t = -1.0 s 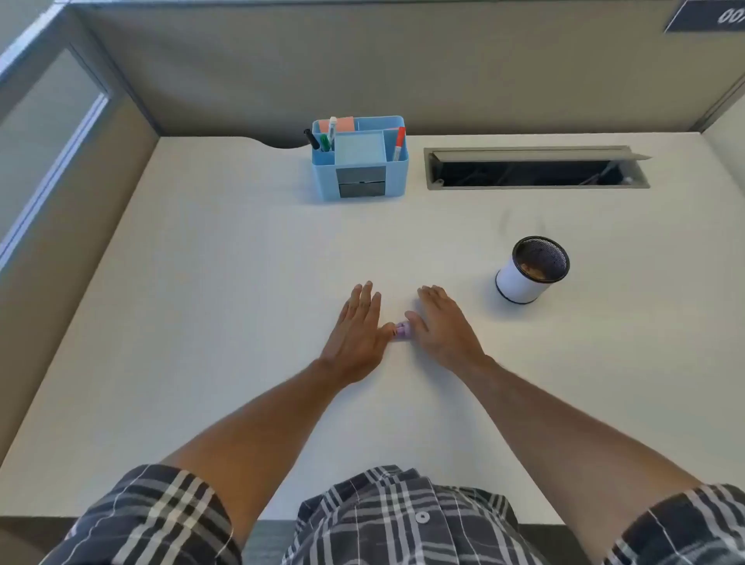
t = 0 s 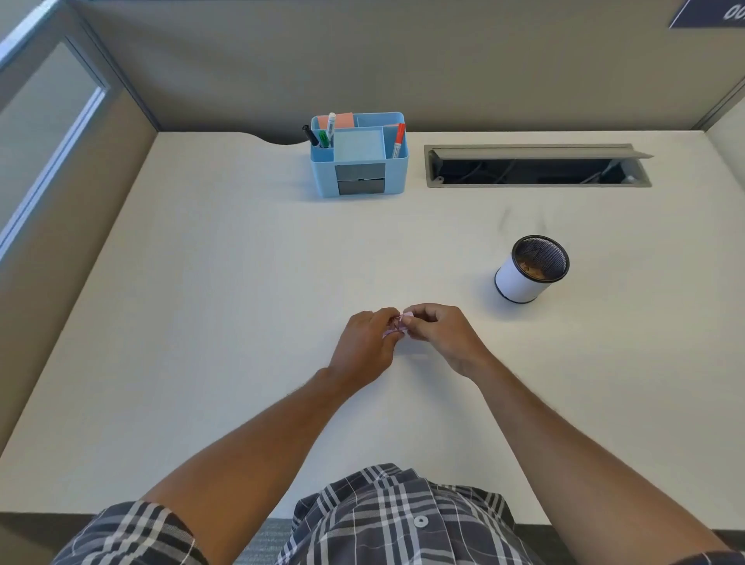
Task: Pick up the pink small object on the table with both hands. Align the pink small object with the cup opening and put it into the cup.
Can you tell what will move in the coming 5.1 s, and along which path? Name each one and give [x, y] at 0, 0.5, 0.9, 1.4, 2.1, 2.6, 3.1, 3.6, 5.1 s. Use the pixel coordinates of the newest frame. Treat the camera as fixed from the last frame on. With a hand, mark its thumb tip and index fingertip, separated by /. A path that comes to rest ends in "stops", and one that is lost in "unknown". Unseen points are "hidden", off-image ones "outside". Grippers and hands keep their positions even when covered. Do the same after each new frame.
translucent pink pencil sharpener body: [396, 327] [402, 318] [401, 317] [403, 319] [473, 266] [526, 244] [533, 241] [536, 237] [530, 241]
small pink sharpener cap: hidden [411, 312] [411, 312] [416, 309] [523, 260] [583, 250] [575, 246] [571, 247] [554, 240]
left hand: [397, 331]/[397, 321] [408, 323]/[410, 322] [405, 322]/[409, 320] [405, 320]/[415, 313] [464, 278]/[471, 267] [526, 242]/[523, 214] [525, 237]/[533, 218] [536, 227]/[527, 228] [513, 246]/[513, 231]
right hand: [404, 319]/[401, 320] [409, 319]/[405, 317] [409, 318]/[404, 318] [415, 315]/[410, 312] [524, 264]/[521, 257] [581, 254]/[581, 248] [575, 245]/[573, 242] [575, 246]/[572, 240] [554, 246]/[552, 235]

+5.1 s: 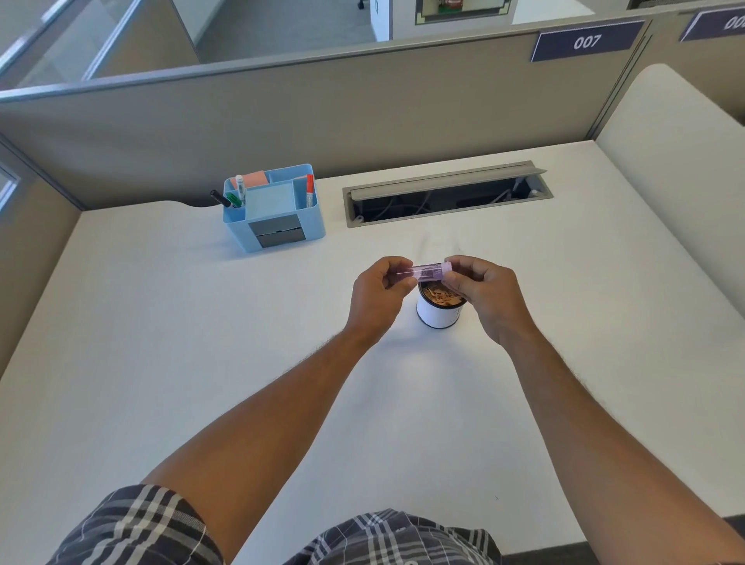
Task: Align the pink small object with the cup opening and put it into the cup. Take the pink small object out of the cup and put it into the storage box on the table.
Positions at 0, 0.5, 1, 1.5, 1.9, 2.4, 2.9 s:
translucent pink pencil sharpener body: [426, 273] [426, 272] [424, 273] [412, 277] [353, 291] [279, 257] [258, 204]
small pink sharpener cap: [446, 269] [445, 269] [443, 269] [426, 272] [365, 286] [291, 254] [270, 201]
left hand: [409, 280]/[407, 266] [408, 274]/[414, 270] [411, 280]/[411, 270] [400, 287]/[404, 271] [340, 299]/[345, 283] [264, 268]/[268, 250] [240, 207]/[242, 199]
right hand: [446, 274]/[444, 264] [443, 271]/[442, 260] [441, 274]/[439, 264] [425, 277]/[421, 269] [365, 290]/[361, 283] [302, 342]/[315, 317] [296, 351]/[312, 328]

